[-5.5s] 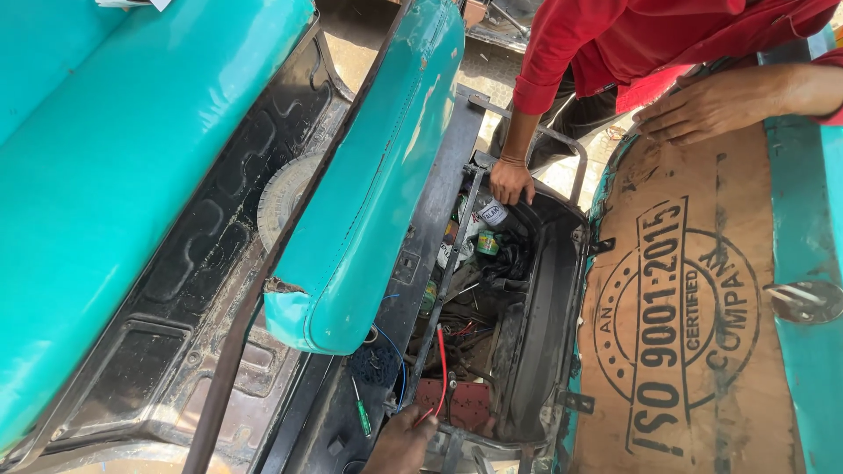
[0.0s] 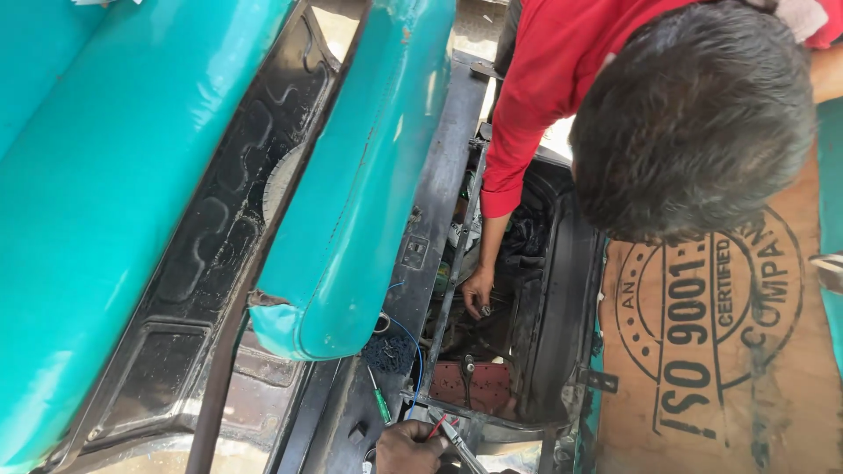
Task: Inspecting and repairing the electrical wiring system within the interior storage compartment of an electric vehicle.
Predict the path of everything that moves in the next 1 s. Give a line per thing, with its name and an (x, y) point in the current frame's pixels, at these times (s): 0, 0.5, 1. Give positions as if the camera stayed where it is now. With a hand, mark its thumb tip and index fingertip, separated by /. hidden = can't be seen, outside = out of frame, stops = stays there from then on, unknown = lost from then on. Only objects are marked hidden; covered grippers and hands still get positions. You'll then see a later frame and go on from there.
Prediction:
red wire with stripped copper ends: (435, 429) (477, 438) (499, 442)
left hand: (439, 440)/(436, 437) (489, 473)/(471, 451) (521, 469)/(500, 447)

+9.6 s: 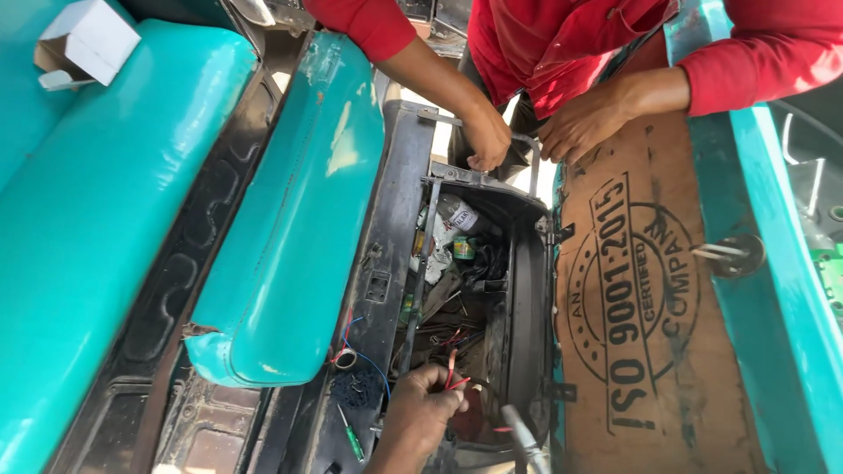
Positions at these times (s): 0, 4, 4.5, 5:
red wire with stripped copper ends: (453, 379) (447, 395) (406, 394) outside
left hand: (453, 395)/(460, 390) (478, 417)/(463, 403) (415, 415)/(422, 416) outside

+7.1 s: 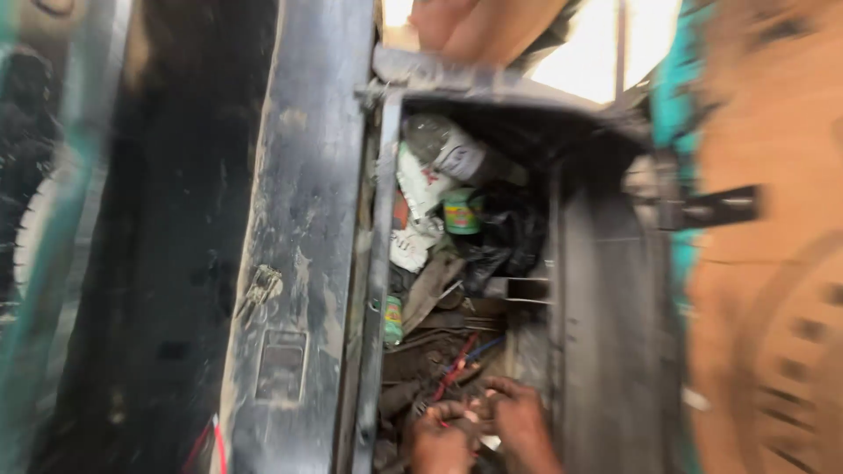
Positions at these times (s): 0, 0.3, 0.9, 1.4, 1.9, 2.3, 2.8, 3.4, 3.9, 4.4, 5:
red wire with stripped copper ends: (472, 411) (456, 369) (453, 336) (441, 310) (440, 307) (436, 303) stops
left hand: (467, 411)/(465, 410) (469, 391)/(471, 386) (454, 335)/(459, 333) (444, 310)/(442, 310) (443, 307)/(441, 304) (440, 307)/(440, 304) (440, 311)/(440, 307) (433, 299)/(435, 296) (437, 298)/(438, 294) stops
right hand: (487, 391)/(482, 380) (486, 366)/(484, 346) (469, 337)/(464, 335) (449, 318)/(453, 311) (445, 307)/(440, 296) (446, 305)/(446, 306) (443, 302)/(441, 304) (436, 300)/(433, 299) (439, 290)/(437, 296) stops

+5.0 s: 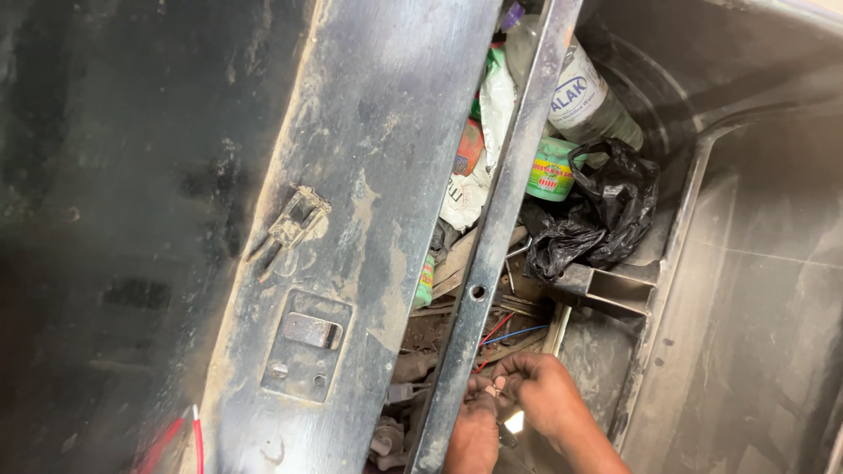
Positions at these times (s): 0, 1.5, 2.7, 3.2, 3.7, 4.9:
right hand: (501, 382)/(495, 379) (507, 396)/(504, 387) (517, 413)/(511, 393) (517, 398)/(509, 395) (508, 422)/(485, 403) (504, 412)/(502, 407)

